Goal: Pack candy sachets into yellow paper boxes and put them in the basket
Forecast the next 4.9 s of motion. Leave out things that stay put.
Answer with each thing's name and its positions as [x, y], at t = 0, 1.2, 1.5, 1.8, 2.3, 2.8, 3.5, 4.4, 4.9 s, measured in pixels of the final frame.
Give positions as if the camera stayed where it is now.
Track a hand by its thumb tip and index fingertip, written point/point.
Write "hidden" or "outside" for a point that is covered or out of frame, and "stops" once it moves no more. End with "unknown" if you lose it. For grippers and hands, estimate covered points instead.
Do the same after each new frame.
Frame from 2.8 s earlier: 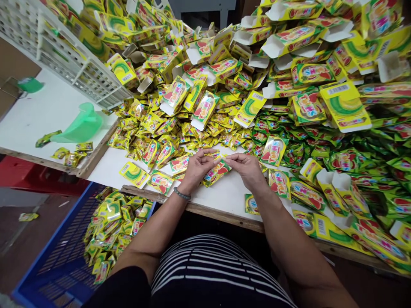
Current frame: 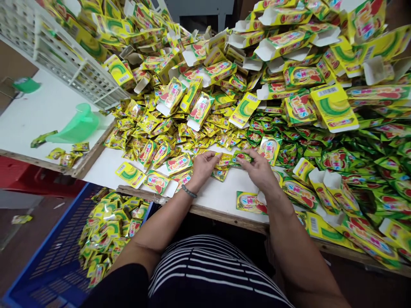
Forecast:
yellow paper candy box: [224, 160] [220, 162] [221, 166] [223, 172] [220, 174] [223, 175] [220, 172] [221, 170] [218, 174]
green candy sachet: [241, 157] [242, 159] [242, 160] [239, 157] [230, 159] hidden hidden hidden hidden
left hand: [224, 153]/[218, 161] [226, 171]/[219, 163] unknown

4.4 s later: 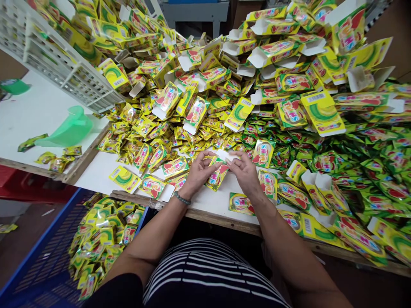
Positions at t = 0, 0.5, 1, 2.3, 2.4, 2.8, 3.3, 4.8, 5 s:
yellow paper candy box: [218, 173] [215, 177] [215, 177] [178, 181] hidden hidden hidden hidden hidden
yellow paper candy box: [242, 204] [242, 204] [242, 204] [214, 183] [213, 178] [207, 161] [201, 162] [203, 164] [207, 163]
green candy sachet: hidden hidden hidden hidden hidden [228, 148] [218, 152] hidden hidden
left hand: [224, 165]/[215, 157] [222, 165]/[212, 158] [221, 165]/[217, 158] [209, 193]/[211, 174] [208, 188]/[208, 171] [213, 171]/[206, 159] [204, 159]/[200, 156] [211, 163]/[208, 156] [218, 161]/[215, 155]
right hand: [225, 162]/[225, 158] [222, 165]/[221, 165] [226, 167]/[219, 166] [250, 157]/[246, 153] [253, 156]/[248, 156] [236, 146]/[237, 145] [225, 150]/[225, 151] [222, 162]/[221, 162] [224, 163]/[226, 163]

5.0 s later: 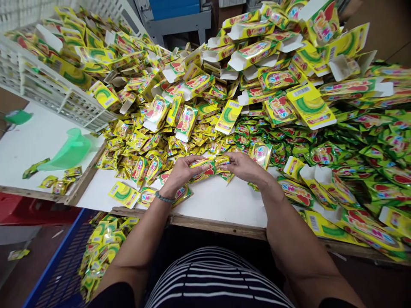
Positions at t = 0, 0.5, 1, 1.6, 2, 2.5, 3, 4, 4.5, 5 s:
yellow paper candy box: [204, 169] [208, 171] [203, 169] [203, 169] [203, 171] [202, 172] [205, 174] [178, 189] [178, 194] hidden
left hand: [212, 168]/[209, 161] [214, 170]/[211, 162] [205, 161]/[205, 158] [204, 162]/[203, 150] [204, 160]/[203, 153] [205, 162]/[199, 155] [206, 165]/[202, 158] [185, 175]/[184, 168] [185, 173]/[184, 173] unknown
right hand: [219, 168]/[221, 168] [217, 159]/[217, 160] [211, 161]/[212, 147] [208, 161]/[209, 164] [208, 160]/[210, 156] [206, 164]/[208, 153] [210, 160]/[212, 160] [216, 158]/[214, 163] [247, 151]/[245, 148] [251, 143]/[250, 143]

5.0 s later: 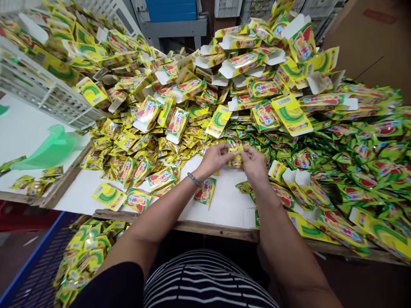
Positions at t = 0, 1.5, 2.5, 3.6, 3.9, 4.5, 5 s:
yellow paper candy box: [205, 191] [205, 191] [205, 191] [199, 203] [201, 173] [207, 183] [199, 182]
bunch of candy sachets: [236, 152] [218, 166] [215, 170] [230, 159] [236, 154] [218, 166] [213, 165]
right hand: [238, 148]/[239, 148] [213, 169]/[218, 163] [210, 173]/[214, 165] [222, 159]/[225, 155] [228, 155]/[231, 149] [212, 169]/[214, 164] [213, 165]/[216, 164]

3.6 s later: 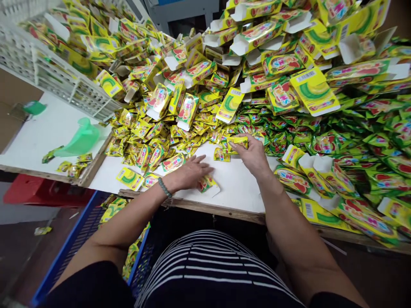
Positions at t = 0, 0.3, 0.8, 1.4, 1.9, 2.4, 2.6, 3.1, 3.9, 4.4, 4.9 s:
yellow paper candy box: [206, 184] [207, 156] [214, 164] [208, 163] [204, 159] [201, 162] [201, 163] [205, 166] [210, 191] stops
yellow paper candy box: [252, 143] [252, 143] [252, 143] [252, 143] [252, 143] [252, 143] [252, 143] [252, 143] [249, 144] [235, 138] [205, 160]
bunch of candy sachets: [238, 143] [244, 137] [225, 150] [220, 149] hidden hidden hidden hidden hidden hidden hidden
left hand: [200, 182]/[209, 172] [211, 167]/[205, 160] [220, 166]/[219, 158] [215, 160]/[214, 153] [211, 152]/[206, 145] [209, 153]/[204, 146] [208, 154]/[202, 146] [211, 158]/[207, 149] [221, 176]/[222, 165] [217, 156]/[220, 161] [208, 154]/[200, 148]
right hand: [229, 142]/[233, 139] [234, 138]/[239, 132] [219, 153]/[222, 148] [220, 149]/[223, 148] [215, 149]/[215, 144] [211, 153]/[211, 151] [212, 152]/[210, 148] [214, 156]/[215, 152] [234, 140]/[240, 135] [236, 135]/[239, 130] [220, 158]/[223, 154]

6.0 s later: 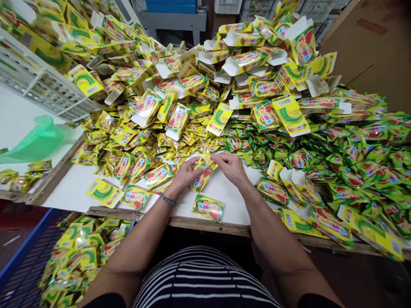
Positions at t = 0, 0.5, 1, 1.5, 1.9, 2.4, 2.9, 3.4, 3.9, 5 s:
yellow paper candy box: [202, 175] [200, 175] [203, 183] [202, 180] [200, 178] [200, 175] [203, 172] [200, 177] [201, 179] [166, 188]
green candy sachet: hidden [235, 148] [213, 171] [214, 163] hidden hidden hidden hidden hidden hidden
left hand: [211, 169]/[209, 161] [206, 167]/[198, 163] [213, 176]/[209, 170] [211, 176]/[209, 167] [209, 171]/[203, 160] [203, 165]/[196, 154] [210, 172]/[202, 160] [201, 165]/[193, 158] [202, 167]/[197, 159] [217, 164]/[209, 160]
right hand: [214, 156]/[211, 156] [235, 146]/[233, 142] [211, 163]/[209, 165] [210, 165]/[212, 159] [207, 163]/[206, 159] [203, 165]/[205, 157] [207, 163]/[208, 164] [205, 165]/[204, 167] [207, 167]/[205, 165] [229, 148]/[224, 145]

